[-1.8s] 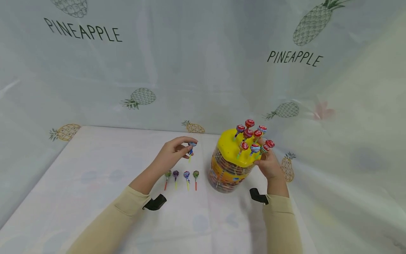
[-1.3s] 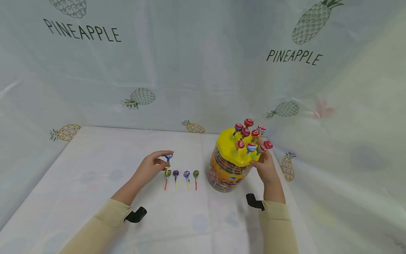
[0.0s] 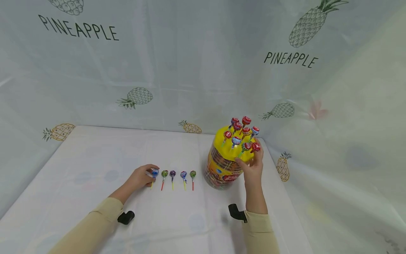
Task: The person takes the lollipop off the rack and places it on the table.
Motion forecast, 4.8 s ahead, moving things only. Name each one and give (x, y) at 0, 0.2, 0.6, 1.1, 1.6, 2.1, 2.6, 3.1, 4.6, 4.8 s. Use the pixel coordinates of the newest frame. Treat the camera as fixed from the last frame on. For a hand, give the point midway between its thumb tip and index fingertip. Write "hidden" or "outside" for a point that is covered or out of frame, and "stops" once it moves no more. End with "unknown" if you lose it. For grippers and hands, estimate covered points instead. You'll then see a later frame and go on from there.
dark red lollipop: (237, 127) (237, 127) (237, 127) (237, 127) (237, 127) (237, 127) (237, 127) (240, 125) (188, 128) (180, 140)
left hand: (156, 176) (156, 177) (157, 177) (156, 176) (165, 150) (200, 133) (228, 124) (240, 129) (190, 128) (180, 140)

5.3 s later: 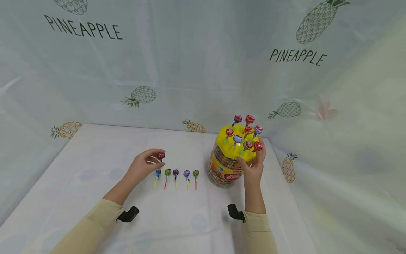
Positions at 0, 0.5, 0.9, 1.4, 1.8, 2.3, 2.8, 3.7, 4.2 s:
dark red lollipop: (160, 158) (148, 170) (147, 172) (147, 173) (148, 172) (149, 173) (150, 173) hidden hidden
left hand: (163, 159) (151, 170) (150, 173) (149, 174) (150, 174) (150, 174) (149, 173) (180, 152) (214, 144)

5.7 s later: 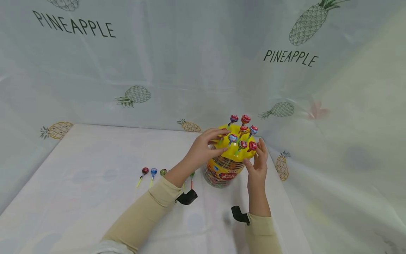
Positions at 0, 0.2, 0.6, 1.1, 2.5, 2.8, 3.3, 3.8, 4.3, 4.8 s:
orange lollipop with green stick: (224, 133) (225, 133) (214, 130) (182, 148) (129, 168) (130, 171) (132, 171) stops
left hand: (230, 141) (232, 139) (220, 136) (184, 150) (127, 169) (128, 173) (129, 172) (131, 173) (128, 171) (158, 152)

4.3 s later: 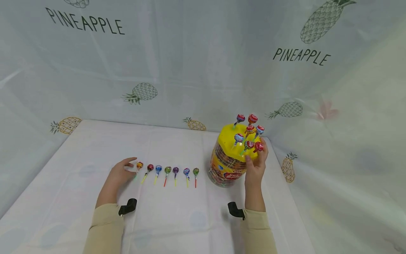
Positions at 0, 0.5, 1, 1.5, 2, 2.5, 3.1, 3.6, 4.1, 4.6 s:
light blue lollipop: (239, 139) (239, 139) (239, 139) (239, 139) (239, 139) (238, 138) (223, 140) (209, 159) (200, 174) (193, 183)
left hand: (134, 167) (164, 150) (199, 143) (229, 139) (241, 141) (242, 139) (227, 141) (214, 157) (204, 173) (195, 184)

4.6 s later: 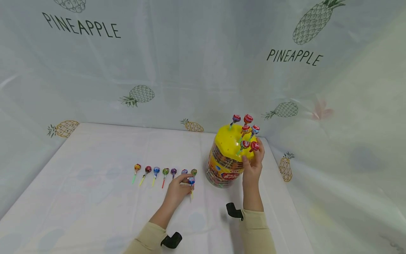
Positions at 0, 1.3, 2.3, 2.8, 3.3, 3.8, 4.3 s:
light blue lollipop: (191, 183) (195, 195) stops
left hand: (193, 185) (197, 198) (197, 198) (197, 188) (212, 156) (226, 136) (238, 129)

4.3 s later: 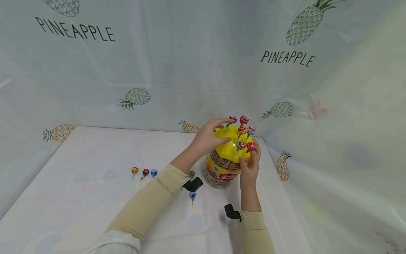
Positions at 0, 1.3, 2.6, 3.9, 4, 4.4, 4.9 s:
purple lollipop with green stick: (232, 121) (222, 118) (185, 168) (183, 195) stops
left hand: (234, 130) (224, 121) (187, 170) (184, 197) stops

